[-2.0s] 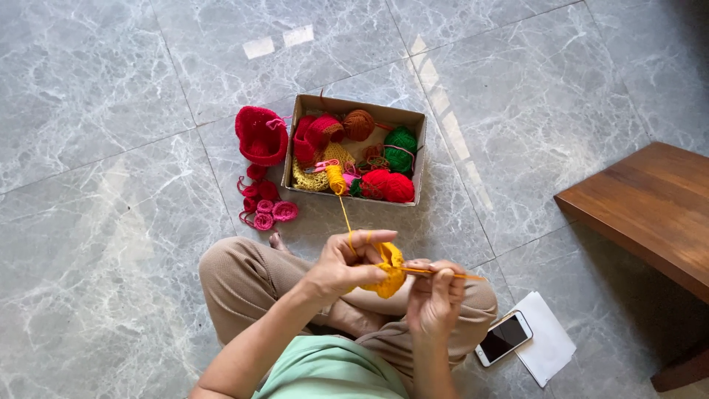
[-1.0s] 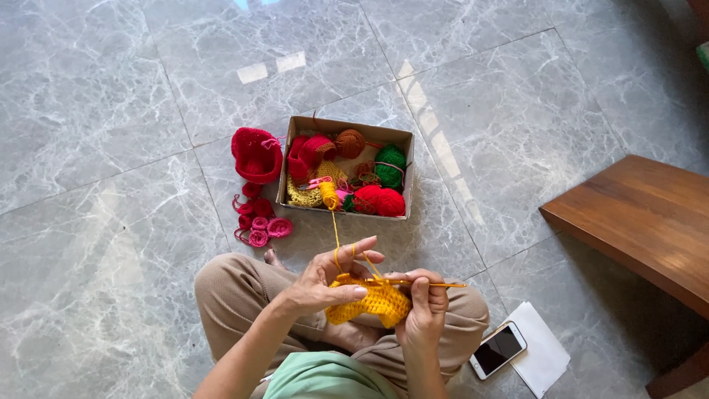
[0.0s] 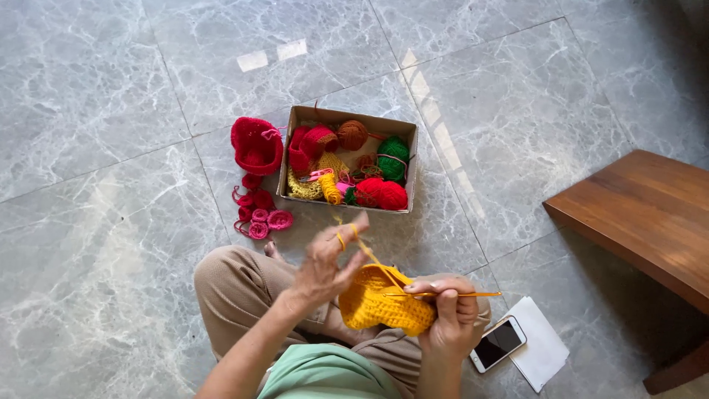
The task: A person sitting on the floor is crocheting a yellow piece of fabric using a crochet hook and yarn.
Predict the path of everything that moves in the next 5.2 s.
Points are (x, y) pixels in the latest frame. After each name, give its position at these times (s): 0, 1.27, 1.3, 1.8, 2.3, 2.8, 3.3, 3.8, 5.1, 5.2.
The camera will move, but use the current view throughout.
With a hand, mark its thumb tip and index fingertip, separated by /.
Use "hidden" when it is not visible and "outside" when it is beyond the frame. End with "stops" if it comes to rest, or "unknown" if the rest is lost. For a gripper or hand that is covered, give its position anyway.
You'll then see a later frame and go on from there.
yellow crocheted fabric: (383, 301) (379, 292) (376, 290) (371, 291) (369, 281) (371, 296) (380, 289) (373, 296) (372, 301) (373, 302)
orange crochet hook: (443, 294) (430, 300) (423, 308) (431, 296) (399, 301) (432, 300) (424, 298) (422, 307) (423, 285) (426, 286)
left hand: (365, 251)/(366, 222) (369, 286)/(365, 228) (368, 284)/(363, 227) (365, 282)/(369, 244) (381, 290)/(368, 228) (363, 291)/(372, 258) (385, 292)/(378, 226) (375, 302)/(379, 231) (366, 302)/(383, 260) (364, 303)/(383, 263)
right hand: (451, 293)/(438, 290) (420, 295)/(415, 287) (410, 299)/(410, 289) (438, 296)/(429, 293) (390, 289)/(393, 284) (438, 304)/(430, 294) (418, 295)/(413, 284) (416, 310)/(411, 297) (440, 287)/(422, 282) (444, 287)/(426, 283)

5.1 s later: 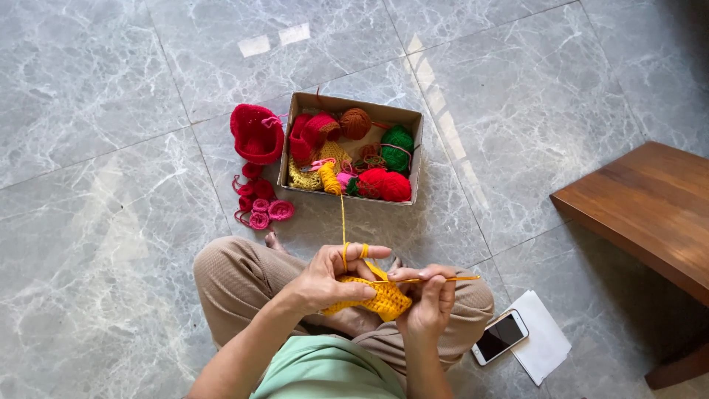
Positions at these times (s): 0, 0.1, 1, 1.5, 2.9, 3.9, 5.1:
orange crochet hook: (427, 280) (429, 281) (421, 292) (427, 284) (435, 291) (427, 306) (415, 279)
left hand: (368, 297)/(385, 255) (366, 298)/(386, 257) (365, 287)/(352, 275) (377, 291)/(371, 281) (363, 290)/(352, 270) (375, 294)/(373, 219) (365, 300)/(380, 248)
right hand: (443, 283)/(425, 277) (447, 283)/(430, 279) (445, 298)/(438, 292) (436, 286)/(422, 281) (441, 296)/(437, 288) (419, 308)/(419, 298) (435, 277)/(420, 273)

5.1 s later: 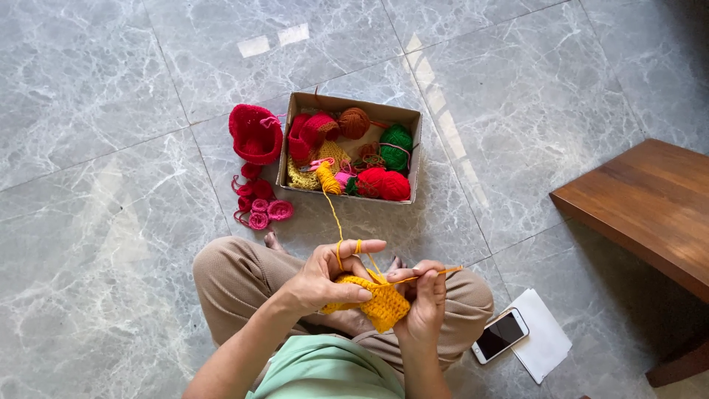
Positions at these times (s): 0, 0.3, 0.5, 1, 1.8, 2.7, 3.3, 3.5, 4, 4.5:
yellow crocheted fabric: (372, 301) (373, 299) (376, 286) (369, 293) (379, 294) (381, 288) (379, 288) (366, 299) (384, 296) (375, 302)
orange crochet hook: (415, 278) (426, 281) (423, 306) (431, 300) (417, 309) (414, 280) (423, 303) (429, 300) (417, 282) (429, 285)
left hand: (365, 299)/(380, 247) (360, 297)/(378, 249) (364, 288)/(375, 240) (362, 288)/(369, 266) (383, 290)/(384, 234) (379, 290)/(376, 267) (380, 293)/(371, 217) (360, 290)/(375, 226) (393, 298)/(393, 228) (372, 293)/(380, 228)
right hand: (436, 276)/(420, 272) (444, 283)/(426, 280) (411, 299)/(411, 293) (444, 309)/(437, 298) (408, 307)/(411, 296) (429, 284)/(418, 277) (413, 301)/(414, 293) (430, 302)/(430, 295) (420, 286)/(412, 276) (437, 289)/(423, 277)

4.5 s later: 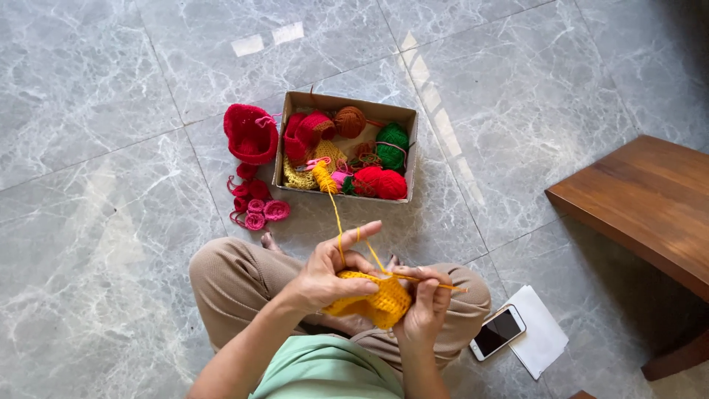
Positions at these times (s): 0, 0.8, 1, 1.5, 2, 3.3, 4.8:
yellow crocheted fabric: (372, 300) (366, 293) (368, 295) (380, 285) (374, 291) (365, 302) (370, 304)
orange crochet hook: (427, 283) (402, 312) (427, 315) (420, 291) (422, 306) (429, 298) (422, 284)
left hand: (370, 292)/(377, 227) (377, 288)/(380, 236) (367, 287)/(378, 239) (385, 294)/(374, 223) (374, 293)/(379, 230) (359, 293)/(382, 244) (360, 294)/(380, 254)
right hand: (435, 287)/(421, 275) (389, 299)/(393, 296) (428, 321)/(422, 302) (420, 297)/(418, 283) (404, 298)/(405, 292) (433, 302)/(426, 293) (446, 284)/(427, 282)

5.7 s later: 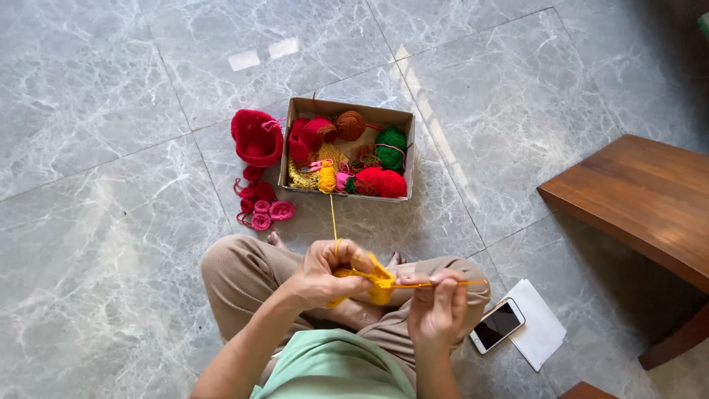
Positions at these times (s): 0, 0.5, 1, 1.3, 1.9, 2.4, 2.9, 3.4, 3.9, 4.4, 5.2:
yellow crocheted fabric: (371, 283) (368, 293) (371, 275) (385, 268) (366, 289) (361, 301) (386, 300) (377, 324) (382, 328) (384, 288) (380, 290)
orange crochet hook: (430, 285) (398, 286) (441, 272) (443, 259) (409, 281) (420, 278) (435, 281) (432, 315) (435, 317) (423, 300) (427, 306)
left hand: (367, 289)/(364, 273) (376, 288)/(357, 217) (377, 273)/(397, 216) (391, 262)/(406, 207) (366, 284)/(383, 221) (365, 288)/(388, 242) (358, 257)/(358, 263) (364, 255)/(353, 260) (372, 284)/(351, 294) (386, 298)/(371, 219) (366, 287)/(376, 233)
right hand: (453, 286)/(438, 279) (388, 285)/(389, 276) (449, 279)/(445, 270) (456, 263)/(443, 256) (408, 286)/(407, 277) (442, 277)/(424, 275) (451, 281)/(438, 276) (448, 308)/(434, 309) (453, 310)/(436, 311) (415, 295)/(417, 289) (424, 304)/(425, 297)

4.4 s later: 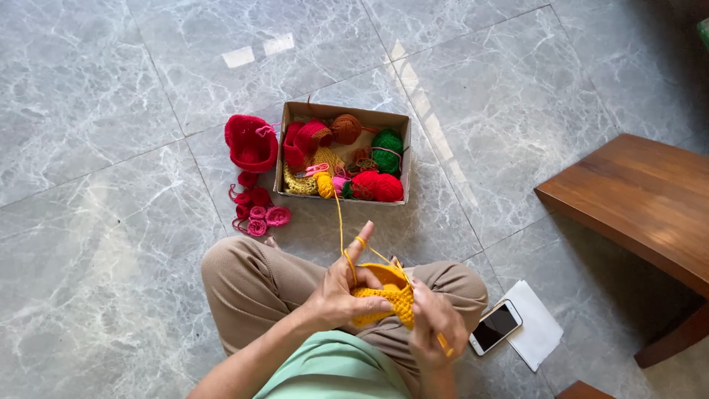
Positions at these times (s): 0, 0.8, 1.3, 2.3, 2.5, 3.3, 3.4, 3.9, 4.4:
yellow crocheted fabric: (383, 296) (378, 298) (361, 308) (364, 311) (358, 305) (378, 297) (373, 296) (355, 315) (374, 299)
orange crochet hook: (422, 308) (426, 314) (433, 316) (433, 311) (435, 299) (409, 302) (415, 317) (431, 299) (420, 307)
left hand: (385, 307)/(369, 226) (365, 295)/(375, 241) (365, 301)/(377, 255) (364, 304)/(382, 255) (366, 305)/(378, 275) (388, 296)/(372, 224) (383, 303)/(383, 232) (353, 308)/(384, 269) (379, 306)/(384, 249)
right hand: (414, 303)/(416, 297) (423, 312)/(424, 305) (444, 323)/(435, 314) (431, 314)/(427, 304) (448, 303)/(435, 295) (401, 296)/(405, 293) (402, 304)/(406, 301) (454, 298)/(439, 297) (407, 298)/(407, 287)

